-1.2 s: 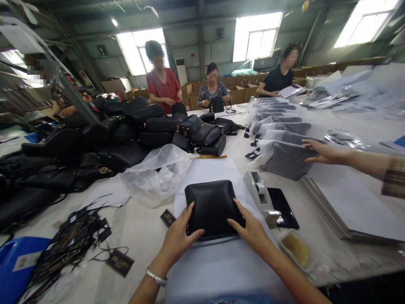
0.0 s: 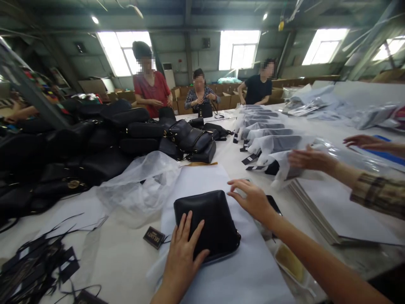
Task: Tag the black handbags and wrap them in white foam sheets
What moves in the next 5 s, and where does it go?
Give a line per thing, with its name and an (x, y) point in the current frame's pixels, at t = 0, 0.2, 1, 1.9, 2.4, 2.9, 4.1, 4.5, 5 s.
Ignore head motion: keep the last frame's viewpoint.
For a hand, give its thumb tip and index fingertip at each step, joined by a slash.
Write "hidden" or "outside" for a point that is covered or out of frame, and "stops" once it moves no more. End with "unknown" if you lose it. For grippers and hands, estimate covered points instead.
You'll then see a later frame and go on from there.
white foam sheet: (215, 245) (215, 245) (208, 206) (206, 213) (208, 224) (207, 212) (211, 237) (210, 241) (207, 221)
left hand: (201, 244)/(203, 220) (199, 247)/(203, 221) (204, 244)/(202, 220) (185, 192)/(190, 171) (191, 196)/(195, 193) (180, 213)/(191, 208) (206, 254)/(210, 233) (210, 251)/(209, 227) (208, 243)/(206, 229)
right hand: (230, 192)/(229, 189) (204, 179)/(205, 171) (200, 172)/(203, 170) (211, 190)/(207, 192) (212, 203)/(204, 186) (223, 214)/(214, 212) outside (244, 297)/(244, 301) (223, 221)/(224, 224)

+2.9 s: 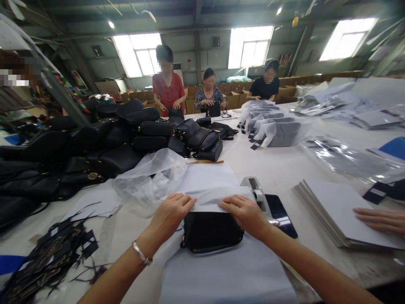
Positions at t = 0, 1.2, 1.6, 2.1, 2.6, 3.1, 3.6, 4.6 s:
white foam sheet: (212, 207) (217, 235) (216, 239) (213, 219) stops
left hand: (187, 204)/(197, 201) (210, 244)/(214, 226) (214, 241)/(214, 220) (212, 234)/(211, 221) (202, 221)/(206, 221) (204, 214)/(205, 208) (211, 219)/(220, 212) (212, 220)/(219, 209)
right hand: (228, 208)/(219, 205) outside (245, 285)/(245, 288) (227, 214)/(228, 218) (231, 217)/(225, 217) (225, 205)/(226, 206) (224, 202)/(225, 202) (281, 220)/(279, 219)

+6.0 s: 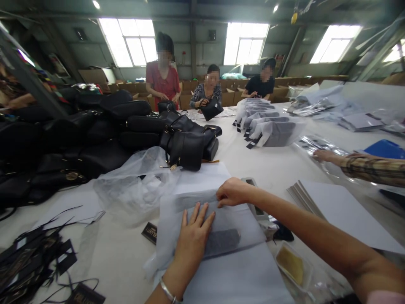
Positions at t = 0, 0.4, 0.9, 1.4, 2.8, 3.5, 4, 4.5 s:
white foam sheet: (206, 226) (207, 230) (209, 239) hidden (204, 221) (176, 233) (188, 234) (201, 236)
right hand: (219, 206)/(222, 203) (242, 185)/(242, 182) (274, 222)/(270, 222) (279, 241)/(276, 245) (184, 214)/(192, 209) (191, 215)/(194, 212) (192, 207)/(199, 193) (222, 258)/(205, 231)

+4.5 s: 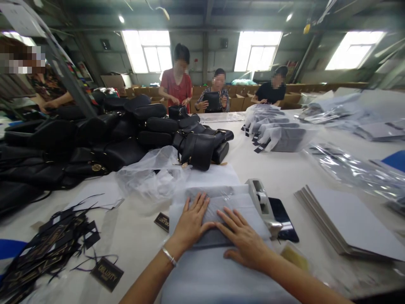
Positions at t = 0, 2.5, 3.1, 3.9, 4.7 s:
white foam sheet: (214, 215) (270, 154) stops
black handbag with gold charm: (198, 150) hidden (166, 136) (114, 179) (114, 179)
black handbag with hang tag: hidden (96, 236) (88, 241) (102, 244) (138, 221)
left hand: (214, 221)/(211, 200) (83, 225)/(72, 216) (74, 234)/(59, 224) (92, 244)/(89, 225) (120, 233)/(108, 214)

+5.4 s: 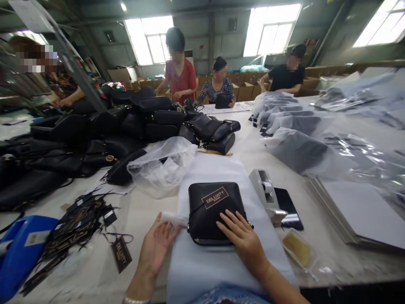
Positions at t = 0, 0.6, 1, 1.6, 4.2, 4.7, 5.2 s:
white foam sheet: (218, 232) (218, 232) (218, 232) (218, 232) (215, 184) (216, 181) (216, 181)
left hand: (165, 221)/(162, 211) (207, 204)/(205, 195) (159, 219)/(140, 209) (219, 234)/(224, 212) unknown
right hand: (235, 231)/(217, 222) (235, 235)/(217, 225) (236, 234)/(217, 226) (270, 229)/(265, 217) (215, 158)/(218, 156) (216, 152)/(219, 152) (221, 150)/(217, 150)

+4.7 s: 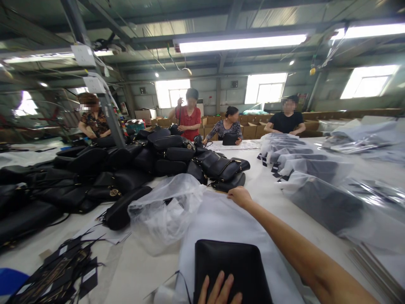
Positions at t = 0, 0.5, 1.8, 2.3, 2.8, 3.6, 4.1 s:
white foam sheet: (228, 236) (228, 236) (236, 272) (238, 294) outside outside outside
right hand: (226, 196)/(229, 195) (232, 194)/(227, 193) (274, 294)/(255, 285) outside outside outside outside

